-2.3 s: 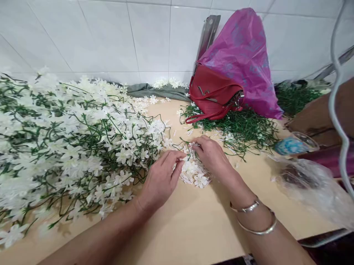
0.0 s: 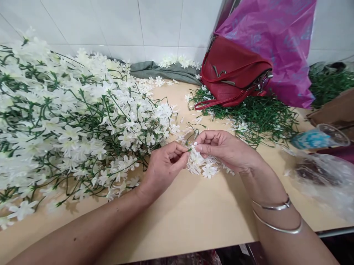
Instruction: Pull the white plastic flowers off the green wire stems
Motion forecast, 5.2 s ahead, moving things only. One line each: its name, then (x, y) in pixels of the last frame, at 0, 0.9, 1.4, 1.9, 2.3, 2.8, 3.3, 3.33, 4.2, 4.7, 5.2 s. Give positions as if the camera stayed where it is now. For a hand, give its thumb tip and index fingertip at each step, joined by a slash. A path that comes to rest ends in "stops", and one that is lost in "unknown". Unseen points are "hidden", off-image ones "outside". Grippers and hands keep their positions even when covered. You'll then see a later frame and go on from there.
green wire stem: (187, 151) (178, 177) (178, 177) (179, 170) (174, 170) (176, 171) (176, 173) (175, 173) (180, 160) (183, 165) (182, 166)
white plastic flower: (195, 148) (191, 151) (189, 147) (189, 145) (189, 144) (190, 146) (190, 146) (191, 146) (181, 132) (192, 177) (193, 178)
white plastic flower: hidden hidden hidden hidden hidden hidden hidden hidden hidden (198, 145) (187, 146)
left hand: (188, 155)/(188, 157) (188, 153)/(187, 157) (188, 153)/(186, 158) (185, 149)/(185, 153) (185, 147)/(185, 150) (186, 148)/(185, 153) (186, 148)/(186, 153) (187, 148)/(186, 153) (182, 142)/(175, 136) (190, 150)/(193, 144) (187, 147)/(184, 148)
right hand: (193, 149)/(196, 147) (189, 151)/(194, 150) (188, 148)/(195, 147) (189, 145)/(192, 143) (190, 145)/(193, 145) (187, 148)/(190, 148) (189, 148)/(191, 149) (188, 148)/(191, 149) (189, 151)/(196, 150) (202, 143)/(207, 148) (203, 148)/(201, 151)

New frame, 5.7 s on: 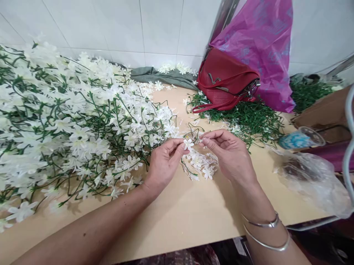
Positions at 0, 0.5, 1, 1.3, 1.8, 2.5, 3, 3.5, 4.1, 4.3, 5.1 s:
green wire stem: (184, 163) (184, 164) (183, 165) (183, 164) (182, 158) (179, 165) (178, 175) stops
white plastic flower: (194, 177) (194, 177) (194, 178) (194, 178) (191, 179) (177, 194) (186, 193) (184, 196) (174, 197) stops
white plastic flower: (189, 144) (188, 145) (190, 146) (211, 134) (213, 168) (222, 150) (202, 151) (201, 154) (198, 153) (199, 153) (199, 156)
left hand: (187, 145)/(187, 145) (188, 144)/(190, 145) (189, 147)/(193, 145) (186, 142)/(189, 140) (192, 148)/(195, 134) (190, 148)/(194, 147) (192, 151)/(193, 154) (194, 155)/(194, 160) stops
right hand: (203, 139)/(205, 139) (193, 144)/(196, 149) (192, 144)/(194, 137) (210, 134)/(210, 135) (212, 169)/(213, 173) (222, 150)/(223, 154) (200, 152)/(201, 155) (199, 154)/(201, 158) (196, 153)/(197, 159) (197, 152)/(198, 155) (197, 155)/(199, 158)

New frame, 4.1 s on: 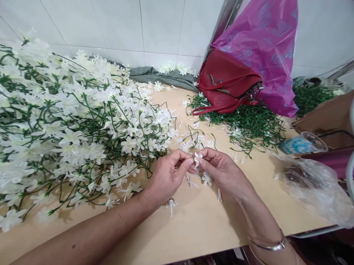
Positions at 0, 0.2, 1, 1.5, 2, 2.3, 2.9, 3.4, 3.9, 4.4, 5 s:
green wire stem: (178, 180) (178, 181) (178, 181) (177, 181) (181, 173) (183, 171) (185, 176) hidden hidden hidden hidden
green wire stem: hidden hidden hidden hidden hidden hidden hidden (235, 150) (245, 145) (184, 180) (178, 164)
left hand: (192, 159)/(192, 165) (193, 159)/(194, 165) (192, 160)/(194, 167) (192, 158)/(195, 164) (190, 158)/(193, 158) (193, 161)/(195, 164) (197, 163)/(199, 169) (178, 148)/(183, 112) (201, 176)/(203, 173) (193, 159)/(196, 152) (177, 149)/(184, 147)
right hand: (195, 159)/(197, 164) (197, 158)/(198, 161) (196, 161)/(198, 164) (195, 161)/(199, 163) (204, 157)/(201, 150) (199, 160)/(201, 159) (200, 162)/(203, 161) (234, 151)/(230, 147) (245, 145)/(245, 145) (188, 186)/(188, 191) (225, 138)/(222, 140)

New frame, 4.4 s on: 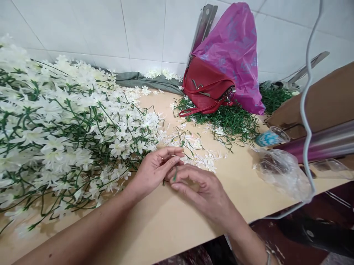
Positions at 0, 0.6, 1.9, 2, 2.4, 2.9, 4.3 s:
green wire stem: (173, 177) (167, 163) (176, 169) (175, 171) (169, 174) (171, 171) (175, 160)
white plastic flower: hidden hidden (183, 143) (181, 144) (180, 145) (181, 143) (179, 137)
left hand: (180, 157)/(183, 150) (165, 149)/(172, 147) (188, 145)/(180, 150) (186, 146)/(177, 151) (183, 146)/(179, 147) (184, 139)/(180, 141) (177, 135)/(177, 142)
right hand: (176, 182)/(176, 186) (209, 136)/(207, 138) (206, 133)/(200, 131) (202, 136)/(197, 132) (194, 142)/(194, 142) (206, 138)/(202, 133) (198, 128)/(199, 127)

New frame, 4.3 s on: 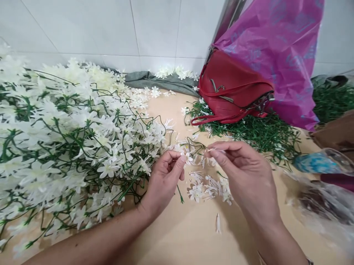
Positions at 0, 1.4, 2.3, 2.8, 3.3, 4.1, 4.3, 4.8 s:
green wire stem: (179, 188) (185, 178) (184, 169) (190, 169) (197, 162) (196, 169) (194, 171) (189, 174)
white plastic flower: (187, 157) (196, 159) (209, 168) (208, 166) (218, 164) (210, 171) (204, 169) (199, 169)
left hand: (185, 155)/(184, 163) (194, 159)/(196, 160) (175, 149)/(181, 145) (201, 168)/(206, 165) (202, 162)/(199, 171) (200, 170)/(199, 176) (197, 168)/(195, 176) (195, 167)/(195, 174)
right hand: (212, 152)/(214, 150) (201, 163)/(205, 171) (206, 167)/(206, 167) (207, 166)/(209, 166) (216, 165)/(214, 165) (208, 172)/(210, 174) (202, 170)/(206, 174) (197, 169)/(202, 172)

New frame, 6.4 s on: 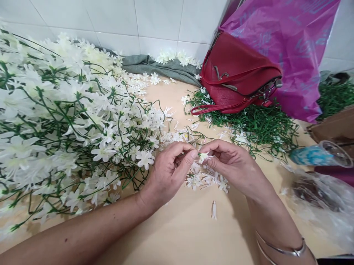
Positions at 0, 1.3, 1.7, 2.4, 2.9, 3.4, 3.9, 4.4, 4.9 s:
green wire stem: (194, 155) (241, 244) (216, 221) (180, 195) (176, 187) (177, 194) (178, 196) (189, 178) (185, 167)
white plastic flower: (204, 156) (272, 264) (232, 194) (179, 176) (174, 168) (176, 176) (177, 179) (179, 161) (172, 158)
white plastic flower: hidden hidden hidden (218, 174) (197, 157) (200, 159) (203, 159) (214, 157) (201, 193)
left hand: (196, 153)/(196, 158) (235, 239)/(242, 264) (215, 199)/(216, 215) (201, 167)/(204, 163) (193, 155)/(193, 161) (196, 158)/(198, 162) (200, 162)/(201, 160) (189, 153)/(194, 153) (184, 149)/(193, 152)
right hand: (201, 157)/(201, 155) (224, 207)/(224, 213) (234, 193)/(236, 199) (223, 173)/(220, 171) (209, 157)/(209, 153) (202, 161)/(212, 153) (202, 161)/(204, 148) (212, 155)/(215, 158) (206, 188)/(204, 189)

